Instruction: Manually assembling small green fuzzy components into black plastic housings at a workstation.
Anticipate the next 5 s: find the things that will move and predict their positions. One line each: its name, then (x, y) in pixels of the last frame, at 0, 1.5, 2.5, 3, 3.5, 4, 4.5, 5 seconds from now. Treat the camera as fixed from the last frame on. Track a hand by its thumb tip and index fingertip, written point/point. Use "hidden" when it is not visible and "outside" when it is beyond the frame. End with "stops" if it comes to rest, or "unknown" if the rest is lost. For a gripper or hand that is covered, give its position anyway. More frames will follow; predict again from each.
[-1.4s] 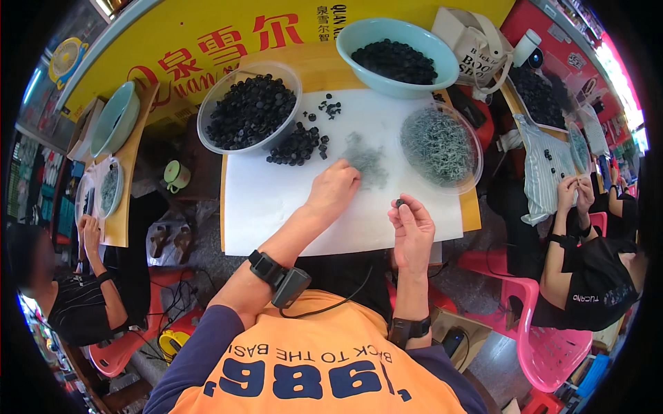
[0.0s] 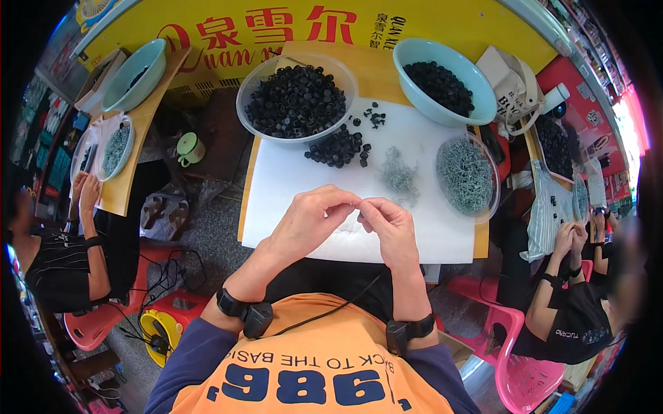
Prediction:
small black plastic insert: hidden (366, 215) (365, 215) (361, 217) (360, 221) (380, 212) (407, 221) (390, 225)
round black plastic housing: (364, 164) (364, 164) (364, 164) (364, 164) (364, 164) (364, 164) (364, 161) (356, 212)
tiny green wire spring: hidden hidden (360, 210) (359, 213) (357, 220) (375, 211) (402, 220) (384, 224)
left hand: (350, 209)/(356, 198) (353, 214)/(358, 208) (352, 209)/(354, 208) (351, 213)/(355, 213) (349, 211)/(354, 213) (356, 194)/(359, 191) (359, 165)/(363, 157) (343, 211)/(354, 197)
right hand: (361, 205)/(355, 204) (372, 218)/(364, 203) (364, 221)/(367, 205) (360, 224)/(362, 210) (362, 227)/(366, 212) (378, 220)/(380, 209) (407, 226)/(412, 214) (389, 231)/(394, 217)

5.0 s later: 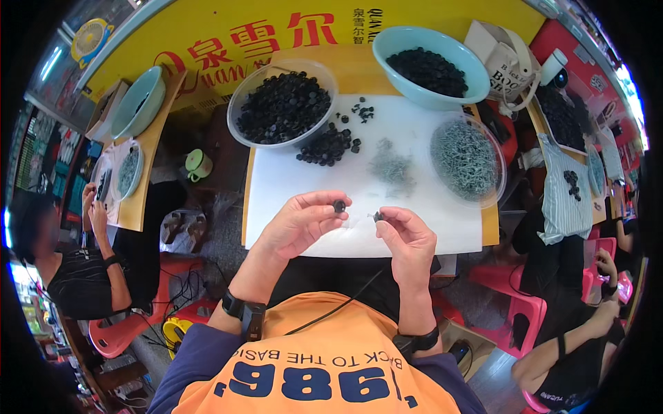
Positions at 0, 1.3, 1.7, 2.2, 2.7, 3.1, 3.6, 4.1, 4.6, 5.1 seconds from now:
small black plastic insert: (378, 216) hidden (340, 217) (339, 224) (338, 221) (335, 223) (337, 231) (338, 230) (339, 230) (355, 215)
round black plastic housing: (339, 206) (329, 212) (331, 214) (331, 223) (330, 218) (327, 220) (330, 231) (333, 229) (335, 229) (351, 215)
left hand: (329, 207)/(339, 192) (320, 213)/(330, 201) (322, 215)/(332, 204) (325, 220)/(337, 209) (322, 216)/(335, 208) (321, 215)/(335, 208) (325, 222)/(336, 205) (329, 228)/(336, 205) (329, 226)/(337, 200) (341, 223)/(344, 196)

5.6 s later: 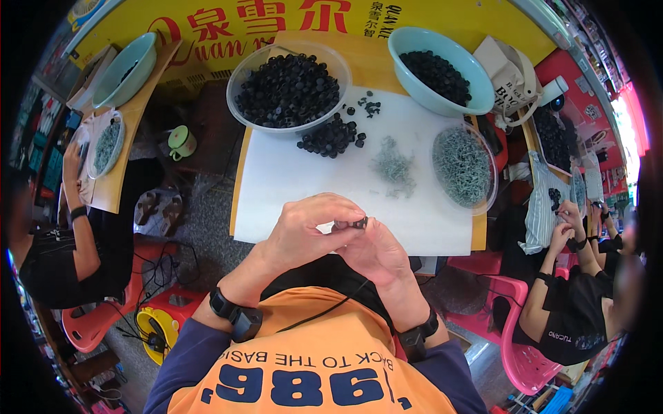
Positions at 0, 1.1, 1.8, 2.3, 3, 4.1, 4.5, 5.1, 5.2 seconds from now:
small black plastic insert: (360, 223) (357, 215) (365, 215) (353, 214) (355, 216) (358, 215) (350, 215) (346, 215) (345, 217)
round black plastic housing: (358, 224) (354, 216) (362, 215) (349, 214) (351, 214) (333, 209) (336, 213) stops
left hand: (354, 230)/(359, 214) (346, 224)/(352, 210) (341, 217)/(351, 216) (336, 211)/(344, 211) (339, 213)/(346, 209) (322, 205)/(332, 195) (323, 208)/(332, 196) (324, 212)/(334, 203) (325, 213)/(334, 204)
right hand: (373, 218)/(347, 217) (370, 211)/(345, 213) (356, 224)/(356, 202) (358, 222)/(359, 202) (357, 224)/(362, 208) (356, 222)/(359, 208) (352, 221)/(355, 208) (349, 221)/(351, 207) (347, 223)/(350, 208)

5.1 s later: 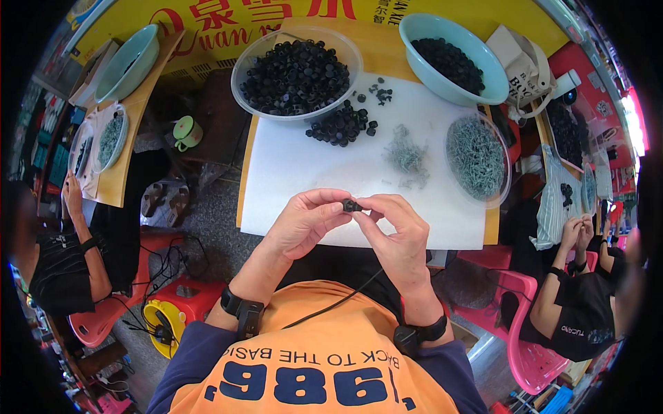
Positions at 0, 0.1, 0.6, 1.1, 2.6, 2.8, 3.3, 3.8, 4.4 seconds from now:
small black plastic insert: (357, 207) (357, 208) (352, 214) (351, 231) (384, 212) (402, 201) (410, 205) (412, 189) hidden
round black plastic housing: (349, 205) (348, 206) (349, 211) (350, 231) (384, 212) (402, 201) (410, 205) (412, 189) hidden
left hand: (334, 203)/(344, 194) (335, 204)/(345, 195) (335, 208)/(345, 198) (344, 228)/(356, 194) (344, 186)/(351, 179) (337, 177)/(341, 165) (343, 183)/(346, 170) (294, 158)/(295, 152) (295, 165)/(294, 160)
right hand: (360, 213)/(362, 198) (358, 214)/(361, 199) (353, 221)/(359, 204) (349, 245)/(345, 222) (375, 218)/(376, 206) (399, 207)/(393, 198) (426, 204)/(400, 205) (422, 191)/(406, 187) (406, 96)/(411, 84)

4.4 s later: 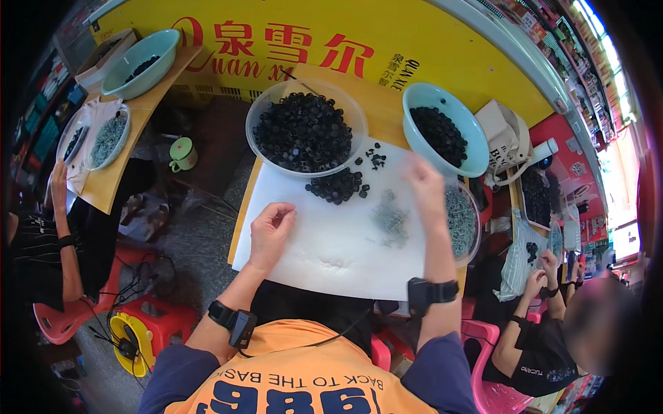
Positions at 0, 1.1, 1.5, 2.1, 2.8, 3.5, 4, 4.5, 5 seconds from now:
small black plastic insert: hidden hidden (354, 241) (376, 250) (400, 260) (398, 263) (391, 266) (392, 265) (384, 265)
tiny green wire spring: hidden hidden hidden hidden (371, 240) (396, 264) (391, 268) (389, 264) (381, 265)
left hand: (292, 213)/(292, 208) (328, 237)/(331, 227) (329, 237)/(338, 224) (335, 247)/(348, 232) (359, 243)/(364, 238) (389, 263)/(390, 260) (387, 269)/(384, 266) (389, 261)/(388, 257) (378, 265)/(376, 266)
right hand: (403, 166)/(408, 154) (370, 242)/(369, 235) (347, 242)/(350, 231) (344, 246)/(345, 238) (405, 263)/(400, 251) (404, 266)/(400, 254) (395, 270)/(392, 259) (390, 270)/(393, 260) (382, 271)/(385, 260)

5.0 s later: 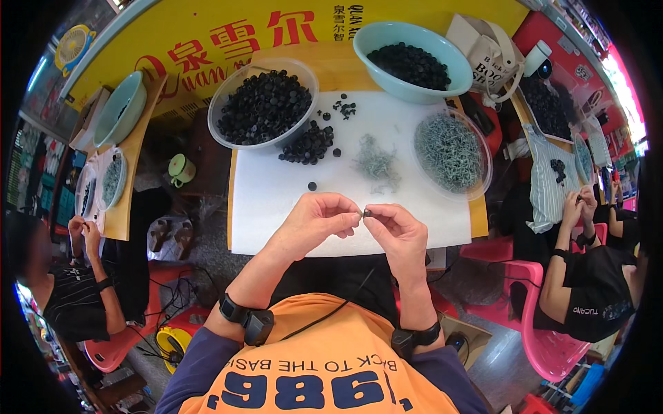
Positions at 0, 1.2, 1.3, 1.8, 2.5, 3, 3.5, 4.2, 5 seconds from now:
small black plastic insert: (367, 213) (352, 216) (351, 213) (353, 210) (350, 204) (342, 202) (343, 205) (333, 210) (333, 217)
round black plastic housing: (312, 186) (312, 186) (312, 186) (316, 186) (333, 198) (328, 202) (327, 203) (327, 208) (329, 214)
tiny green wire spring: (363, 213) (347, 216) (344, 213) (347, 211) (345, 205) (338, 204) (338, 205) hidden hidden
left hand: (355, 214)/(358, 216) (338, 212)/(344, 215) (329, 205)/(333, 203) (315, 192)/(313, 181) (326, 202)/(330, 191) (313, 197)/(325, 191) (315, 202)/(325, 193) (315, 207)/(323, 197) (320, 212)/(329, 201)
right hand: (366, 220)/(366, 208) (353, 222)/(351, 209) (353, 220)/(352, 207) (354, 218)/(352, 204) (349, 211)/(350, 199) (343, 210)/(343, 196) (343, 211)/(345, 198) (335, 216)/(336, 201) (331, 225)/(338, 204)

